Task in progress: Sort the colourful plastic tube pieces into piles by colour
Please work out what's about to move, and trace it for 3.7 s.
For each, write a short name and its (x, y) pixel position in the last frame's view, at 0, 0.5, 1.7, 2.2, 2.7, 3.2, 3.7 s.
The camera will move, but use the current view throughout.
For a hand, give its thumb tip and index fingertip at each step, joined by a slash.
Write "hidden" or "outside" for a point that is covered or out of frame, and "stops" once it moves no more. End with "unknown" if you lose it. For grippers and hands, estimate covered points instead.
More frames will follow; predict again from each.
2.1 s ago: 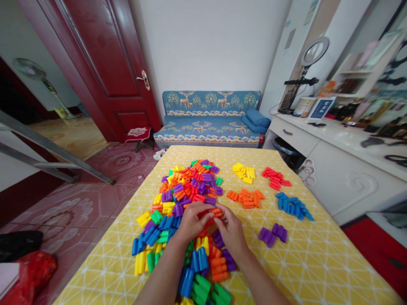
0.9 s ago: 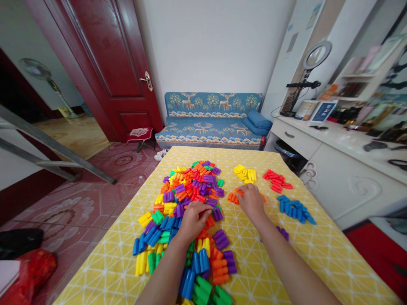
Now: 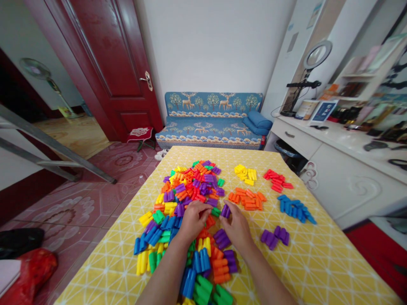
purple tube piece: (226, 211) (260, 232) stops
purple tube piece: (231, 261) (231, 261) (231, 261) (233, 261) (251, 233) (248, 237) (253, 232)
right hand: (225, 216)/(223, 201) (259, 234)/(256, 220) (227, 288)/(216, 234) (238, 270)/(219, 248) (245, 235)/(240, 228) (243, 237)/(239, 229) (230, 252)/(212, 238)

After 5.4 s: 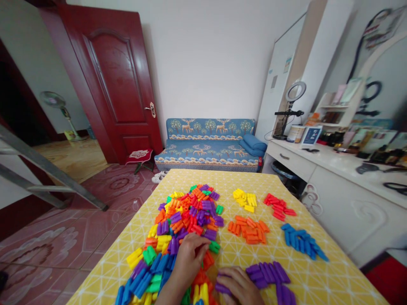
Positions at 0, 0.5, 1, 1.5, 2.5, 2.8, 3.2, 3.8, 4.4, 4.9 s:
purple tube piece: (223, 287) (228, 290) (234, 293) (239, 296) (257, 273) (256, 275) (256, 261) stops
yellow tube piece: (201, 293) (201, 293) (201, 293) (201, 293) (201, 293) (201, 293) (201, 293) (212, 272) (219, 274) (251, 202)
left hand: (207, 245)/(213, 246) (206, 245)/(213, 245) (207, 245)/(213, 244) (207, 246)/(212, 243) (208, 246)/(213, 244) (207, 241)/(211, 241) (171, 212)/(179, 212) (181, 234)/(177, 216) (191, 240)/(188, 223) (191, 240)/(187, 223)

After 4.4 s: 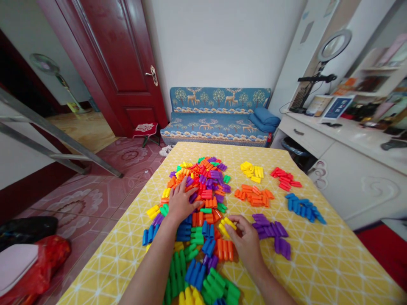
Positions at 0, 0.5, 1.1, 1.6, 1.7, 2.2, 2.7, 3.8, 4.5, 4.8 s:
yellow tube piece: (226, 226) (259, 174) (256, 179) stops
heap of mixed-colour tube pieces: (194, 218) (194, 218) (194, 218) (194, 218) (193, 219) (192, 216) (191, 216) (192, 216) (194, 211) (193, 210)
yellow tube piece: hidden hidden hidden hidden hidden hidden hidden hidden (206, 191) (224, 196)
left hand: (201, 201)/(198, 188) (201, 201)/(197, 188) (202, 201)/(198, 188) (202, 201)/(197, 188) (202, 201)/(198, 188) (199, 199)/(197, 188) (197, 194)/(194, 183) (189, 301)/(194, 262) (194, 191)/(198, 181) (164, 198)/(160, 193)
right hand: (228, 222)/(228, 219) (261, 176)/(262, 175) (237, 195)/(235, 187) (214, 301)/(198, 285) (212, 294)/(199, 265) (208, 204)/(213, 187) (203, 196)/(205, 184) (210, 299)/(196, 255) (207, 198)/(205, 179) (221, 204)/(226, 190)

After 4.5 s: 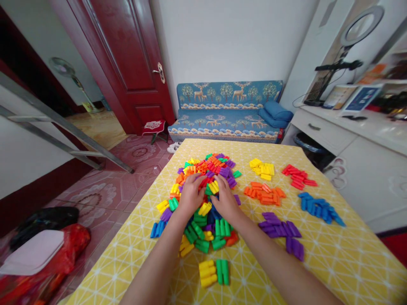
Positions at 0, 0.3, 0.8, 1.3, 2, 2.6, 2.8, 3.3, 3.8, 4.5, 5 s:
orange tube piece: hidden hidden hidden (227, 206) (258, 203) (283, 200) stops
yellow tube piece: (214, 187) (233, 193) (233, 193) (233, 193) (233, 193) (233, 193) (233, 193) (233, 193) (232, 195) (232, 201) (278, 175)
left hand: (202, 187)/(206, 177) (173, 194)/(169, 189) (189, 191)/(188, 181) (177, 189)/(174, 181) (181, 191)/(181, 188) stops
right hand: (215, 195)/(213, 176) (229, 202)/(235, 187) (224, 220)/(218, 206) (234, 207)/(233, 199) unknown

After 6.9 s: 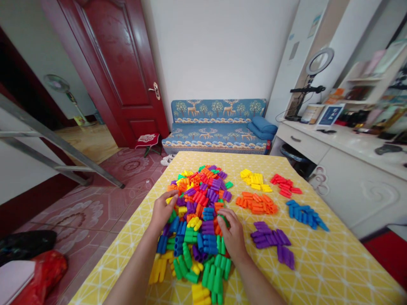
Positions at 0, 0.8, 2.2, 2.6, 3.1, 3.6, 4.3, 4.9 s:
green tube piece: (224, 222) (223, 221) (223, 220) (222, 216) (250, 216) (320, 244) (324, 251) (324, 251)
left hand: (177, 195)/(179, 193) (196, 192)/(196, 185) (205, 219)/(206, 207) (202, 218)/(200, 208) stops
right hand: (220, 217)/(217, 213) (219, 216)/(216, 213) (218, 217)/(216, 212) (222, 217)/(221, 208) (252, 215)/(254, 207) (312, 235)/(314, 233) (258, 246)/(257, 231) (234, 270)/(223, 251)

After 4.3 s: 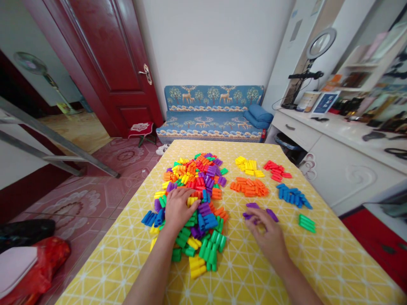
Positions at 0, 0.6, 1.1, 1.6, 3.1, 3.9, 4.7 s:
green tube piece: (219, 241) (222, 241) (237, 229) (301, 213) (302, 220) stops
green tube piece: (219, 225) (219, 225) (219, 225) (219, 225) (227, 228) (288, 213) (301, 221)
right hand: (250, 223)/(249, 210) (227, 244)/(218, 228) (236, 232)/(236, 220) (299, 210)/(300, 207) (233, 230)/(229, 221) (291, 218)/(286, 209) (243, 232)/(239, 221)

